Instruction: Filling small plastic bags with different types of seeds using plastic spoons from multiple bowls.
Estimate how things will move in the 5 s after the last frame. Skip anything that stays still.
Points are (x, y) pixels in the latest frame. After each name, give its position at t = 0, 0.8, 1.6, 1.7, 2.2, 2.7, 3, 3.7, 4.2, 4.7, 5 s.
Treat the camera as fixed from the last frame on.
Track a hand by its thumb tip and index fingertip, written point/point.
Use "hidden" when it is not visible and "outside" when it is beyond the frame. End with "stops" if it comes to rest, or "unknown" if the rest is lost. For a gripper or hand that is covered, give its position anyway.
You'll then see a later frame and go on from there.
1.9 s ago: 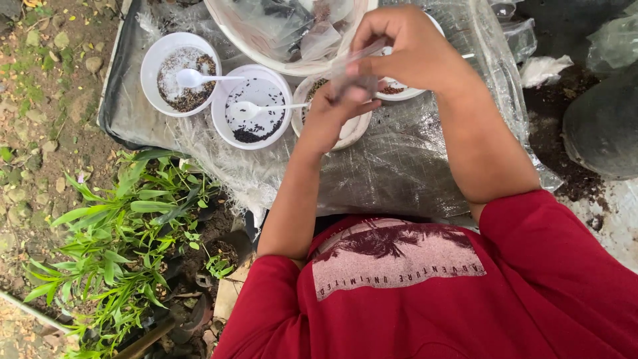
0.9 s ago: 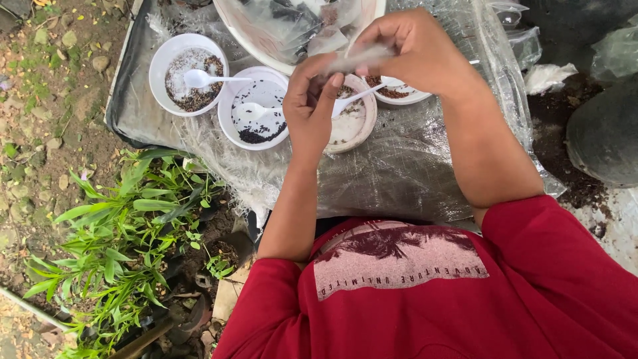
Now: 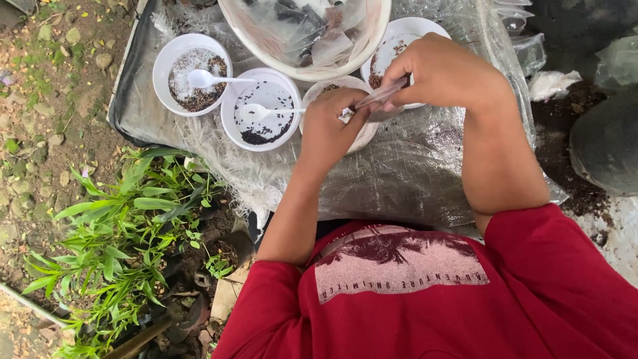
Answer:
small plastic bag for black seeds: hidden hidden hidden hidden hidden hidden (274, 3) (324, 83) (328, 103) stops
left hand: (371, 107)/(373, 103) outside (290, 26)/(308, 26) (284, 29)/(296, 15) (288, 58)/(267, 18) (286, 39)/(286, 38) (285, 14)/(288, 22) (319, 79)/(321, 80) (325, 97)/(322, 105) (323, 99)/(316, 113) (326, 100)/(319, 105)
right hand: (387, 103)/(385, 108) (385, 40)/(389, 24) (341, 81)/(333, 40) (346, 82)/(336, 44) (349, 84)/(336, 46) (348, 85)/(336, 48) (343, 85)/(335, 45) (324, 97)/(319, 70) (324, 109)/(327, 106) (336, 78)/(329, 87) (340, 90)/(323, 86)

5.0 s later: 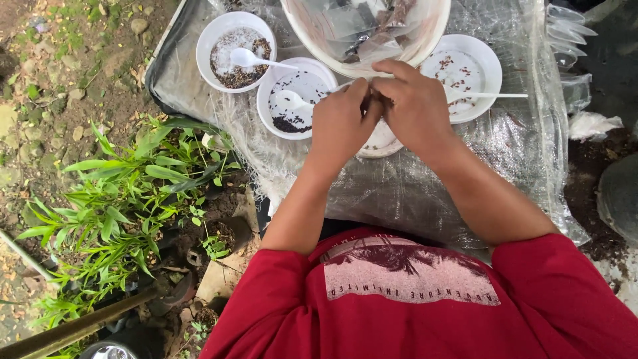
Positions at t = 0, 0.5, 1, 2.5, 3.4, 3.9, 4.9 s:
small plastic bag for black seeds: (371, 98) (364, 96) (333, 104) (238, 117) (239, 119) (250, 107) (250, 103)
white plastic spoon: (297, 102) (297, 102) (297, 102) (310, 167) (311, 164) (314, 96) (297, 105)
white bowl of black seeds: (293, 98) (293, 98) (293, 98) (292, 111) (294, 118) (296, 100) (296, 100)
left hand: (371, 98)/(364, 101) (376, 110)/(371, 75) (348, 116)/(331, 81) (245, 119)/(236, 97) (240, 120)/(235, 98) (255, 113)/(246, 85) (263, 112)/(241, 80)
right hand: (386, 91)/(370, 83) (376, 97)/(372, 74) (343, 108)/(340, 85) (322, 148)/(318, 147) (331, 146)/(319, 148) (345, 105)/(332, 95) (319, 113)/(314, 105)

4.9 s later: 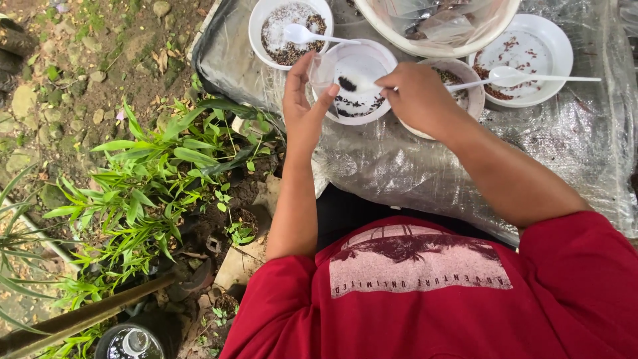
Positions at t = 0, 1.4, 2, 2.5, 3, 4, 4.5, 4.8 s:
small plastic bag for black seeds: (322, 78) (311, 65) (368, 99) (397, 38) outside hidden hidden hidden
white plastic spoon: (359, 85) (372, 70) (368, 84) (366, 95) stops
large white plastic pot of seed bags: (437, 14) (437, 14) (437, 14) (437, 14) outside outside outside outside
left hand: (338, 87)/(313, 53) (319, 72)/(305, 45) (352, 79)/(381, 80) (363, 75)/(361, 63) (369, 12)/outside outside outside outside
right hand: (382, 93)/(375, 85) (394, 75)/(385, 68) (358, 87)/(365, 70) unknown

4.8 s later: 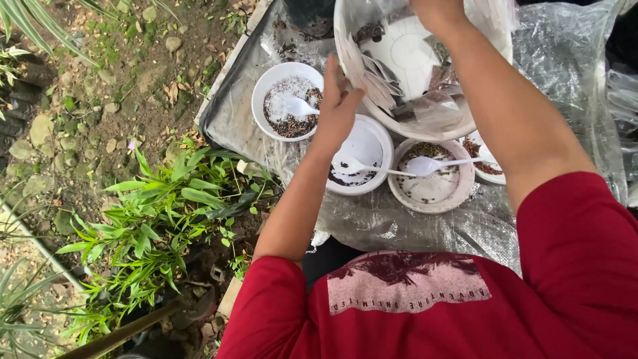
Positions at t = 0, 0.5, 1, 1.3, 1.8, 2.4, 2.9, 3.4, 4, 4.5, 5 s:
small plastic bag for mixed seeds: hidden (304, 80) (281, 134) (278, 145) (272, 150) (250, 140) (253, 137) (256, 136) (261, 140) (272, 123) (277, 118)
white plastic spoon: (302, 108) (302, 108) hidden hidden hidden (297, 112) (293, 105) (304, 110) (299, 125) (296, 100) (285, 101)
left hand: (359, 87)/(328, 54) (308, 95)/(276, 58) (287, 134)/(260, 110) (287, 144)/(266, 122) (280, 165)/(276, 124) (256, 150)/(252, 122) (255, 146)/(254, 119) (258, 145)/(258, 119) (268, 146)/(264, 121) (288, 126)/(258, 104) (294, 115)/(260, 99)

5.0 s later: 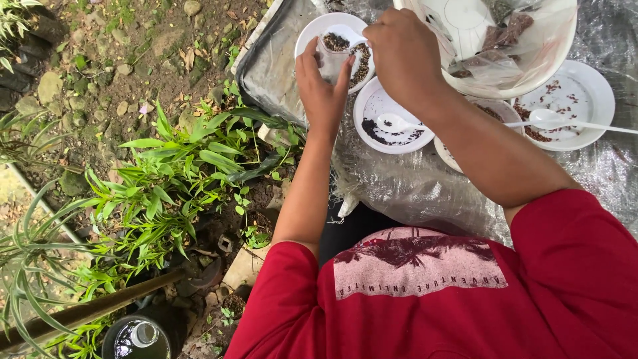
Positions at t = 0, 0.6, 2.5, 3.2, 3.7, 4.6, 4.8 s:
small plastic bag for mixed seeds: (332, 62) (319, 59) hidden hidden hidden hidden hidden
small plastic bag for mixed seeds: hidden hidden hidden hidden (332, 61) (292, 69) (294, 76)
white plastic spoon: (345, 42) (348, 38) (353, 59) (353, 59) (349, 61) (344, 65) (340, 64)
left hand: (351, 59)/(317, 40) (334, 56)/(305, 42) (349, 62)/(356, 51) (339, 33)/(335, 8) (334, 84)/(340, 36) (293, 74)/(295, 51) (286, 79)/(299, 58)

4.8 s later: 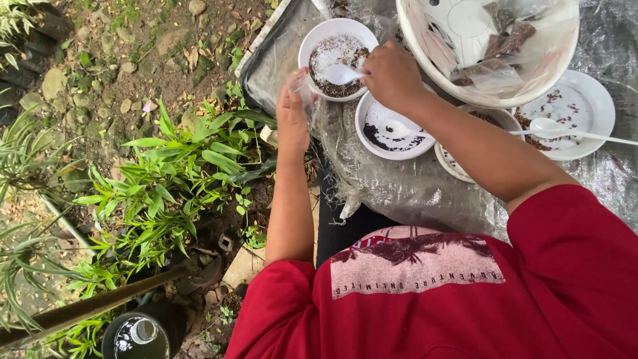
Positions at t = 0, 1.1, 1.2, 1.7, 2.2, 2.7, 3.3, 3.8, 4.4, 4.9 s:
small plastic bag for mixed seeds: (301, 88) (305, 80) (306, 80) (311, 85) (331, 64) (338, 65) (336, 63) (334, 60) (338, 77) (394, 63)
white plastic spoon: (346, 75) (366, 72) (361, 80) (349, 84) (364, 34) (356, 44) (351, 44) (353, 42) (353, 51) (352, 61)
left hand: (293, 91)/(306, 70) (291, 83)/(312, 64) (293, 84)/(314, 65) (307, 86)/(314, 68) (352, 68)/(323, 46) (361, 65)/(331, 44) (359, 64)/(327, 44) (355, 64)/(322, 45) (311, 54)/(356, 46) (402, 79)/(412, 78)
right hand: (362, 78)/(370, 78) (403, 77)/(389, 87) (397, 81)/(381, 91) (365, 84)/(360, 88) (393, 43)/(384, 41) (385, 49)/(381, 57) (380, 50)/(381, 60) (380, 48)/(375, 54) (357, 57)/(353, 31) (395, 54)/(407, 44)

